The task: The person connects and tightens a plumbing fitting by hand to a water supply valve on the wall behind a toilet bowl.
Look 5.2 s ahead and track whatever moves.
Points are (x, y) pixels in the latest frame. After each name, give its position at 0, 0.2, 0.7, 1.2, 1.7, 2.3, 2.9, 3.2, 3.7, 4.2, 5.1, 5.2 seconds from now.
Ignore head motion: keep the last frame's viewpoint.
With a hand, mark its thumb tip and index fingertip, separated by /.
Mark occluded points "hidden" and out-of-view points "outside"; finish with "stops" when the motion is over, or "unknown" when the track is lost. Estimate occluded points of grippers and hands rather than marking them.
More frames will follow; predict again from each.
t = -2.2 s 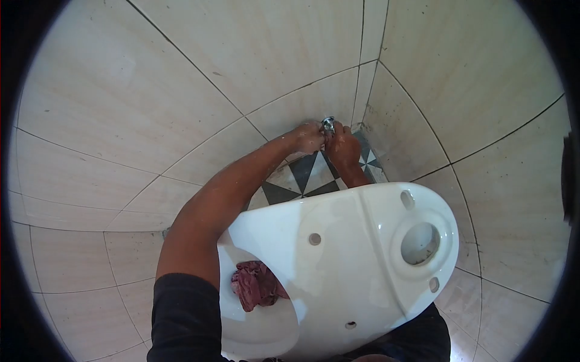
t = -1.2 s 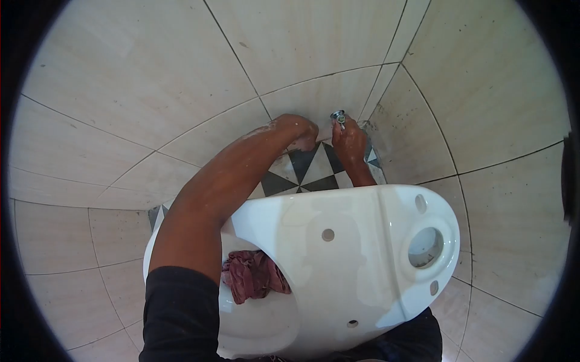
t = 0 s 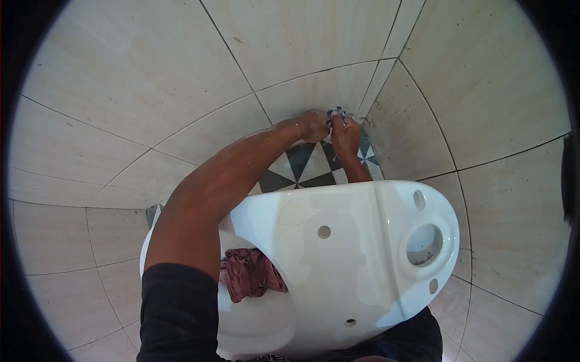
left hand: (327, 134)/(321, 131) (330, 129)/(321, 130) (332, 127)/(326, 125) (334, 122)/(326, 124) (335, 121)/(325, 123) (334, 121)/(325, 120) (335, 119)/(326, 120) (334, 120)/(325, 119) (300, 150)/(294, 138) (325, 137)/(312, 131) (334, 118)/(324, 120) (335, 118)/(323, 120)
right hand: (334, 112)/(337, 125) (335, 111)/(335, 128) (342, 108)/(338, 122) (338, 111)/(346, 110) (340, 111)/(339, 113) (342, 111)/(339, 115) (336, 127)/(343, 123) (335, 124)/(342, 122) (331, 117)/(338, 123) (337, 111)/(333, 121) (343, 111)/(338, 122) (343, 113)/(336, 123)

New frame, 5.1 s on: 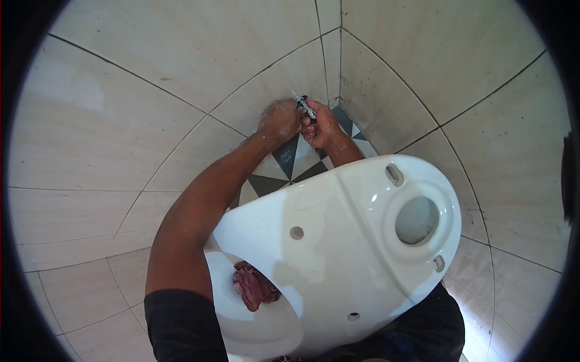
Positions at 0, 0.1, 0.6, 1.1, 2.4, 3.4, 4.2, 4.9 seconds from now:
left hand: (301, 109)/(292, 114) (302, 109)/(292, 114) (302, 109)/(291, 114) (307, 111)/(292, 117) (305, 109)/(296, 116) (299, 110)/(295, 113) (285, 127)/(274, 121) (304, 111)/(294, 116)
right hand: (309, 99)/(306, 112) (310, 100)/(306, 113) (304, 116)/(312, 108) (303, 114)/(311, 112) (309, 101)/(309, 111) (301, 115)/(311, 113) (307, 99)/(306, 113) (310, 101)/(306, 112)

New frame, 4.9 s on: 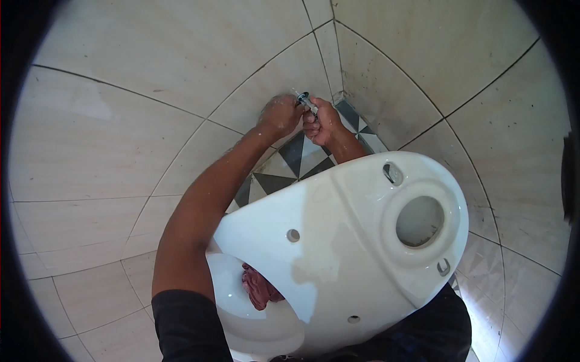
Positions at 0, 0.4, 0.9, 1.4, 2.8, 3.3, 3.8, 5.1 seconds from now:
left hand: (305, 108)/(296, 113) (303, 106)/(294, 111) (302, 104)/(294, 109) (299, 109)/(292, 115) (304, 105)/(294, 111) (295, 118)/(288, 118) (305, 107)/(297, 113) (303, 107)/(294, 112)
right hand: (311, 97)/(307, 109) (309, 108)/(316, 98) (303, 110)/(312, 106) (307, 96)/(304, 112) (305, 111)/(313, 105) (303, 98)/(308, 110) (310, 98)/(307, 110) (304, 114)/(311, 108)

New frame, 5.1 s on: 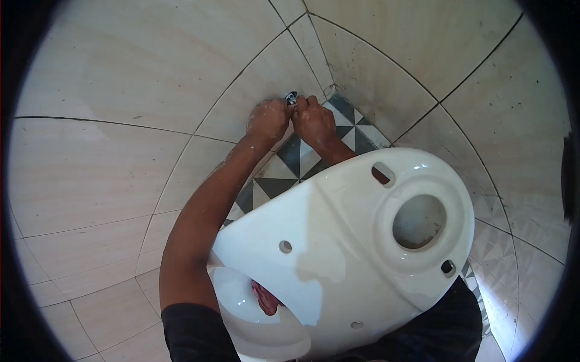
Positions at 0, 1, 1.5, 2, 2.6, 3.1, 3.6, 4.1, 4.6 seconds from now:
left hand: (291, 107)/(283, 113) (287, 118)/(276, 122) (289, 110)/(283, 114) (291, 108)/(283, 114) (287, 116)/(278, 116) (252, 121)/(252, 113) (220, 204)/(220, 192) (223, 202)/(218, 187) (232, 198)/(229, 182)
right hand: (294, 113)/(301, 107) (291, 98)/(293, 110) (298, 95)/(293, 108) (293, 102)/(296, 93) (299, 101)/(298, 95) (286, 117)/(298, 105) (291, 92)/(293, 110) (297, 90)/(291, 105) (293, 95)/(293, 105)

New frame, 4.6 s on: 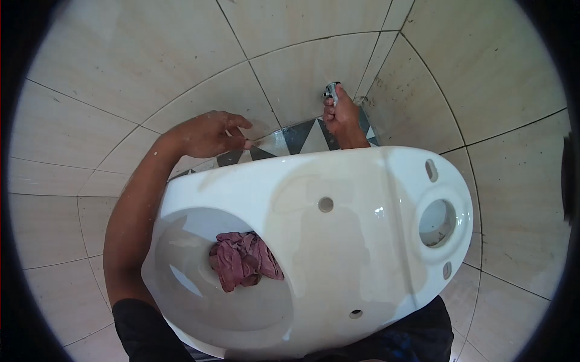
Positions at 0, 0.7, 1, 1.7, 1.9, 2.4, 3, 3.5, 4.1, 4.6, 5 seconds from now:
left hand: (249, 143)/(247, 128) (330, 94)/(321, 90) (332, 90)/(324, 89) (334, 89)/(327, 88) (325, 93)/(317, 87) (320, 98)/(311, 97) (330, 93)/(319, 93) (330, 92)/(324, 92) (331, 90)/(322, 92) (319, 96)/(311, 100) (328, 101)/(323, 101)
right hand: (338, 85)/(333, 93) (338, 88)/(333, 94) (340, 89)/(332, 95) (331, 95)/(337, 100) (331, 93)/(335, 100) (337, 86)/(331, 97) (340, 87)/(333, 95) (342, 92)/(333, 96) (331, 95)/(338, 96) (334, 87)/(328, 99) (334, 84)/(333, 102)

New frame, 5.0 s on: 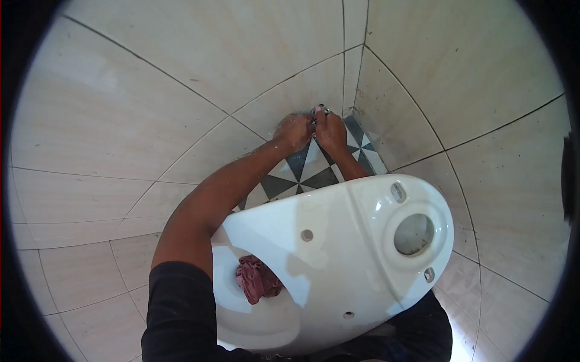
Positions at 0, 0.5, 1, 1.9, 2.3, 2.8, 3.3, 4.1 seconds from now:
right hand: (316, 108)/(321, 123) (323, 108)/(320, 119) (325, 120)/(332, 121) (321, 111)/(322, 120) (326, 108)/(319, 120) (330, 111)/(323, 122) (316, 127)/(321, 121) (314, 120)/(320, 114)

